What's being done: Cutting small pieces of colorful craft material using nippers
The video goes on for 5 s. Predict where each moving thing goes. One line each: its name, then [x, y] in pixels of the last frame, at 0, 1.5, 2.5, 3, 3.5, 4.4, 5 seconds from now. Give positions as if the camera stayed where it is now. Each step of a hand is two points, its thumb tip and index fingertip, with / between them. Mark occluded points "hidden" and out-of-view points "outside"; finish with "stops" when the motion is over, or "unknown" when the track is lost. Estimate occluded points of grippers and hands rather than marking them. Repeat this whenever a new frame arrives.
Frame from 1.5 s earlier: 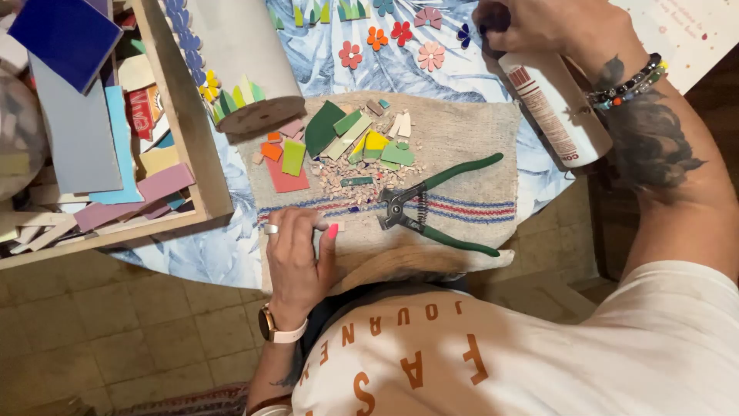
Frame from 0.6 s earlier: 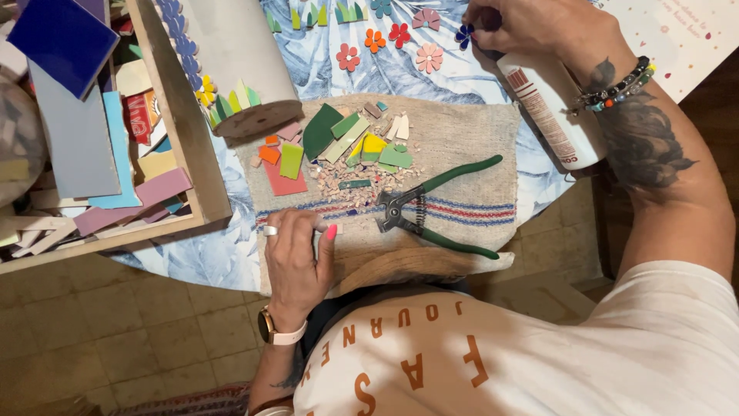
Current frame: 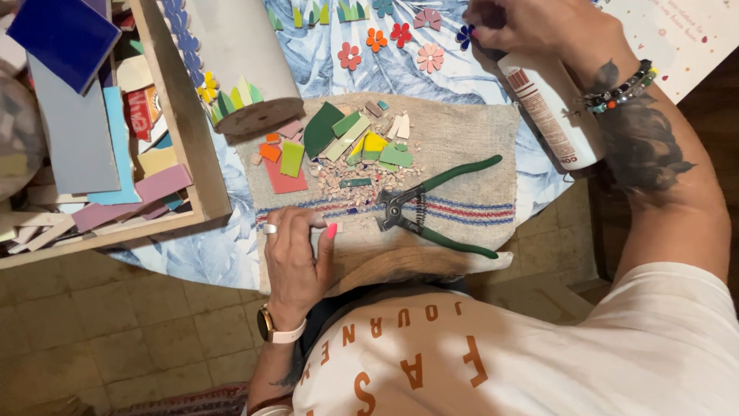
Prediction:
green-handled tile nippers: [425, 210] [484, 230] [478, 235] [471, 231] [414, 227] [408, 225] [405, 217]
dark blue tile strip: [330, 228] [330, 228] [335, 246] [329, 235] [338, 231] [336, 224] [335, 224]
left hand: [327, 227]/[321, 226] [333, 281]/[327, 269] [328, 272]/[325, 273] [344, 277]/[325, 255] [344, 269]/[329, 265] [340, 257]/[331, 252] [339, 257]/[330, 252]
right hand: [480, 34]/[480, 15] [525, 242]/[526, 234] [505, 243]/[500, 238] [466, 243]/[461, 205] [445, 226]/[443, 200] [440, 230]/[432, 199] [441, 223]/[432, 193]

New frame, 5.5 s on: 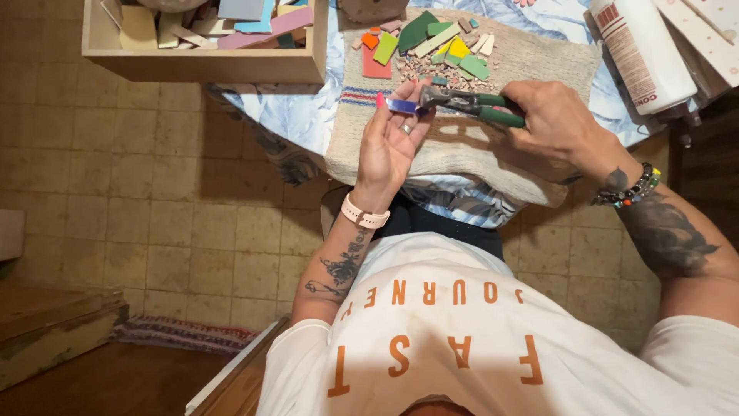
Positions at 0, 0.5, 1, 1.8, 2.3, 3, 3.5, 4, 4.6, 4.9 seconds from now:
green-handled tile nippers: [468, 104] [418, 95] [446, 80] [454, 51] [458, 68] stops
left hand: [381, 100]/[410, 84] [393, 109]/[410, 96] [367, 114]/[381, 97] [415, 74]/[421, 87] [397, 53]/[413, 67] [404, 52]/[414, 69] [406, 59]/[410, 75] stops
right hand: [503, 126]/[508, 113] [423, 121]/[440, 96] [459, 102]/[470, 75] [454, 72]/[460, 43] [484, 90]/[480, 57] [483, 92]/[480, 60] [481, 91]/[482, 63] [481, 89]/[472, 55] [486, 87]/[482, 63] [483, 86]/[477, 57]

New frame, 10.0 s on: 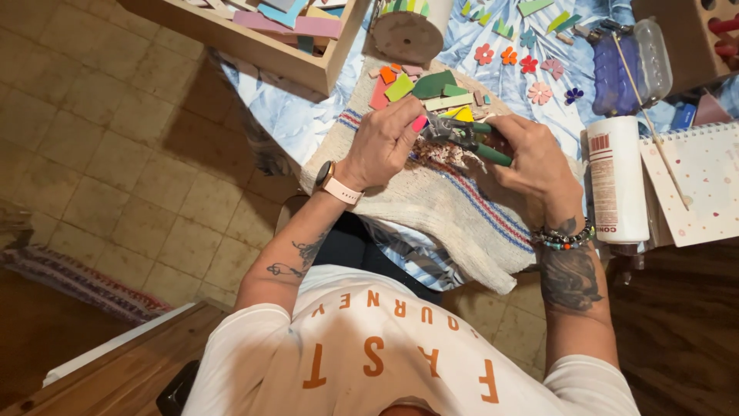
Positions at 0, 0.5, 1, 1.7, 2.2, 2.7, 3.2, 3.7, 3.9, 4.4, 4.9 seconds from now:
right hand: [476, 164]/[482, 126] [479, 168]/[483, 131] [482, 161]/[484, 133] [492, 169]/[489, 134] [485, 168]/[484, 134] [486, 167]/[487, 134] [483, 165]/[486, 135] [488, 169]/[486, 128] stops

